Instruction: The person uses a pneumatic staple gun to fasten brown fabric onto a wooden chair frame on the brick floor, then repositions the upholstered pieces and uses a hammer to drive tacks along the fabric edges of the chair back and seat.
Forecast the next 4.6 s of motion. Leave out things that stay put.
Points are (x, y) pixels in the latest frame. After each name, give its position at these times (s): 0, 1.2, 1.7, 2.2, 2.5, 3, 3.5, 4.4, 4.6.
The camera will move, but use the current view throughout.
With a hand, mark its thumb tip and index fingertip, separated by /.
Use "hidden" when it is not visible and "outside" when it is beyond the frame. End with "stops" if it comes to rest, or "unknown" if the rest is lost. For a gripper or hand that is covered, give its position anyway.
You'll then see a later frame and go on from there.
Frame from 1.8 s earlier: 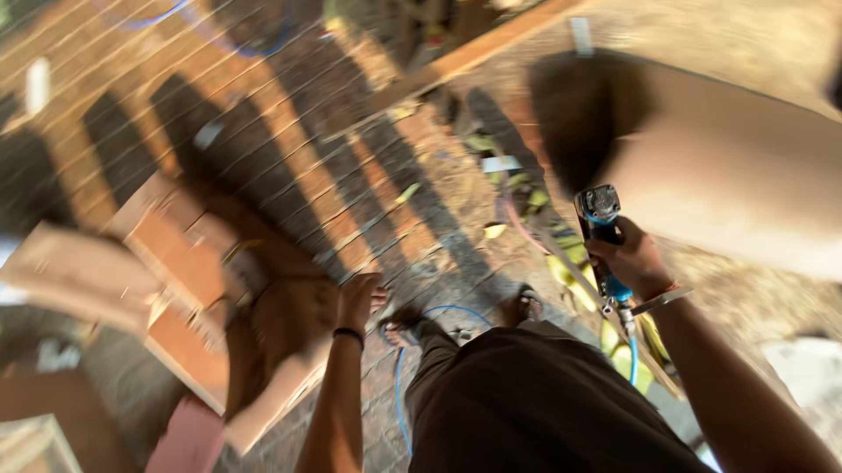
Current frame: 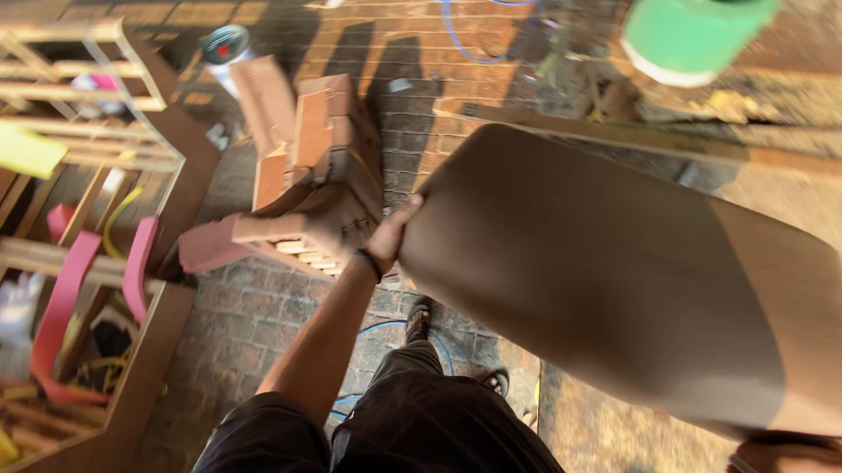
brown upholstered cushion pad: (625, 276) (278, 100) (214, 122) (87, 166) (107, 142) (168, 122) (193, 120) (183, 60) (191, 38)
left hand: (415, 198)/(433, 203) (181, 210)/(209, 219) (121, 186)/(130, 201) (91, 161)/(97, 178) (87, 127)/(89, 148) (126, 142)/(145, 150) (152, 239)/(178, 236) (158, 116)/(154, 108) (149, 99)/(128, 85)
right hand: (840, 401)/(825, 352) (370, 9)/(365, 13) (278, 31)/(277, 49) (221, 104)/(209, 113) (220, 118)/(212, 129) (256, 59)/(254, 74) (270, 46)/(261, 59) (244, 41)/(232, 35) (228, 26)/(223, 28)

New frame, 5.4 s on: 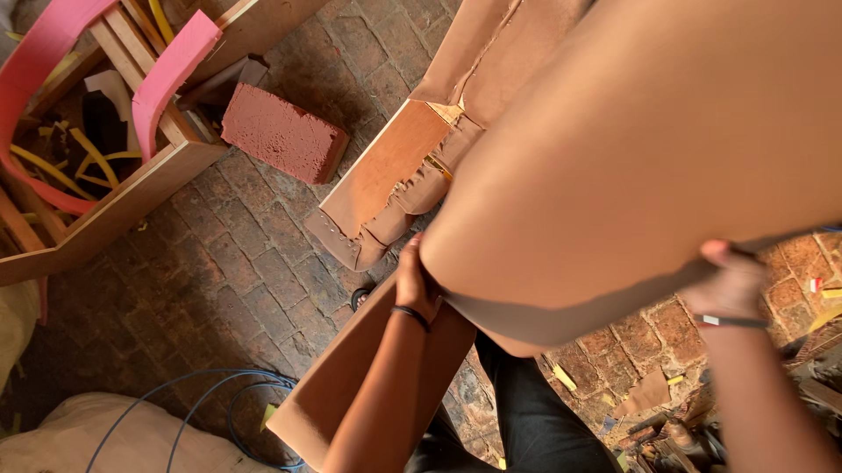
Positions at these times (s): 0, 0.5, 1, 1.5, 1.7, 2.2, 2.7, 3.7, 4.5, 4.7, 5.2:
brown upholstered cushion pad: (645, 171) (543, 218) (547, 219) (542, 216) (540, 212) (545, 196) (557, 186) (574, 197) (550, 229) (550, 229) (554, 257)
wooden chair side frame covered in brown fabric: (382, 381) (382, 381) (382, 381) (382, 381) (382, 381) (382, 381) (382, 381) (382, 381) (407, 383) (392, 389) (400, 379)
left hand: (415, 240)/(433, 236) (430, 231)/(414, 231) (500, 274)/(455, 184) (496, 277)/(451, 187) (487, 271)/(447, 189) (442, 278)/(397, 272) (445, 288)/(406, 225) (456, 300)/(430, 208) (383, 377)/(386, 315) (344, 393)/(345, 350) (299, 372)/(322, 368)
right hand: (703, 242)/(712, 212) (602, 226)/(597, 219) (654, 153)/(695, 126) (610, 146)/(635, 131) (611, 141)/(632, 126) (611, 129)/(625, 115) (607, 127)/(632, 108) (479, 250)/(501, 183) (422, 356)/(448, 321) (399, 375)/(422, 354) (427, 453)/(405, 425)

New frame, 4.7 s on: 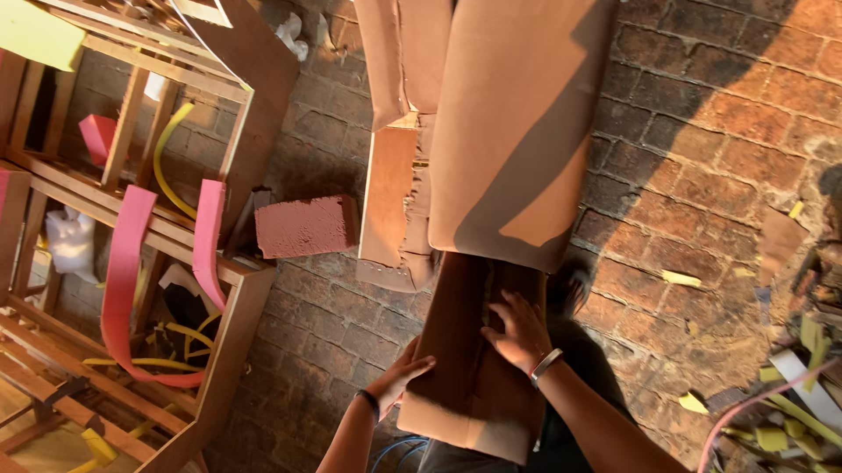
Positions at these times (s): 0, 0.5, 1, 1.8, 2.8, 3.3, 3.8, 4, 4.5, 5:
brown upholstered cushion pad: (516, 118) (523, 125) outside outside outside stops
wooden chair side frame covered in brown fabric: (476, 335) (480, 326) (590, 154) (663, 55) (589, 51) stops
left hand: (436, 359)/(424, 334) (397, 374)/(415, 362) (555, 212)/(526, 185) (678, 142)/(619, 106) (436, 439)/(433, 410) outside outside outside outside outside
right hand: (483, 328)/(492, 300) (550, 380)/(516, 369) (688, 188)/(662, 189) (687, 84)/(808, 59) (499, 316)/(487, 302) (478, 434)/(467, 423) outside outside outside outside

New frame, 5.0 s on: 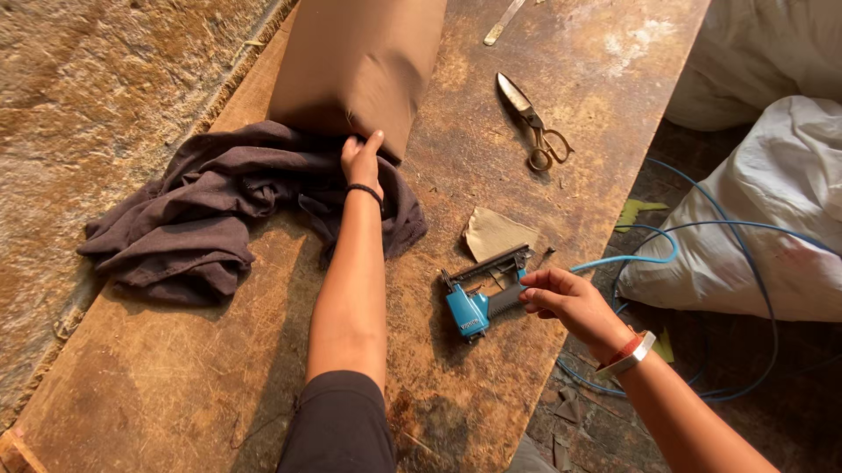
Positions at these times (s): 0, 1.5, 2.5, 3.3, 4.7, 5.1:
brown upholstered cushion pad: (358, 66) (548, 190) outside outside outside outside
left hand: (380, 126)/(371, 125) (455, 309)/(464, 285) outside outside outside outside
right hand: (534, 295)/(526, 286) (707, 307)/(647, 286) outside outside outside outside

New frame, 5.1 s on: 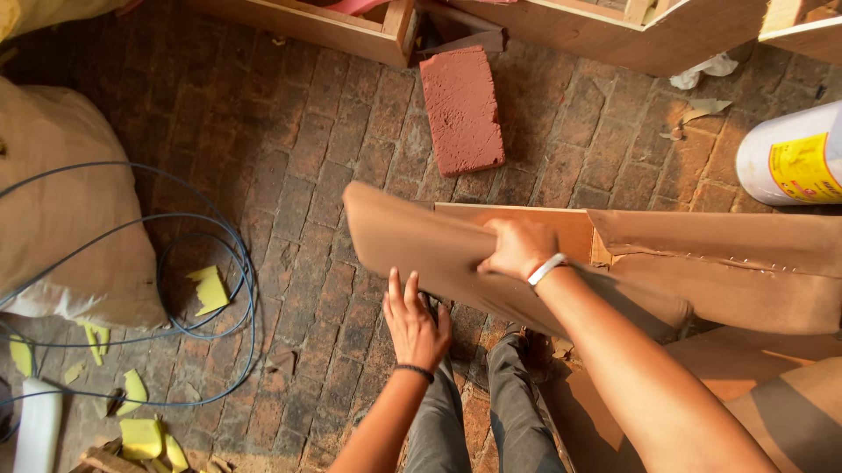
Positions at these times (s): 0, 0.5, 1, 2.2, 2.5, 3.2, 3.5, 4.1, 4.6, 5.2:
brown upholstered cushion pad: (507, 269) (560, 240) (553, 266) (500, 253) (504, 249) (508, 250) (512, 257) (511, 257) (523, 253) (517, 256)
left hand: (445, 303)/(411, 264) (441, 292)/(418, 291) (434, 299)/(431, 298) (424, 261)/(405, 243) (425, 258)/(400, 233) (462, 281)/(487, 256) (456, 296)/(478, 276) (470, 280)/(473, 260) (574, 264)/(582, 206) (580, 267)/(592, 211)
right hand: (481, 266)/(486, 224) (580, 251)/(593, 246) (653, 275)/(715, 285) (586, 274)/(610, 240) (510, 276)/(527, 233) (521, 278)/(528, 263) (527, 283)/(530, 271) (711, 268)/(740, 241) (734, 272)/(835, 240) (734, 268)/(839, 234)

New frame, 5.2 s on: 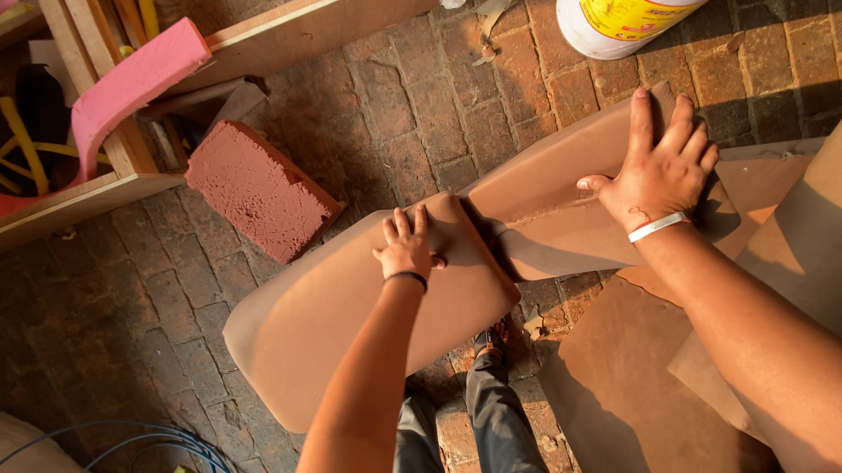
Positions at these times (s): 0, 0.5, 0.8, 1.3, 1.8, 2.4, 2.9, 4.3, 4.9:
left hand: (446, 266)/(419, 200) (426, 296)/(423, 245) (418, 294)/(425, 252) (408, 305)/(429, 265) (408, 319)/(431, 271) (403, 329)/(429, 287) (399, 338)/(429, 303) (425, 386)/(423, 356) outside/(392, 448)
right hand: (576, 180)/(642, 79) (572, 185)/(644, 59) (576, 195)/(645, 56) (577, 199)/(647, 57) (593, 200)/(643, 56) (577, 223)/(594, 105) (593, 301)/(578, 209) (455, 397)/(459, 368) (485, 417)/(482, 383)

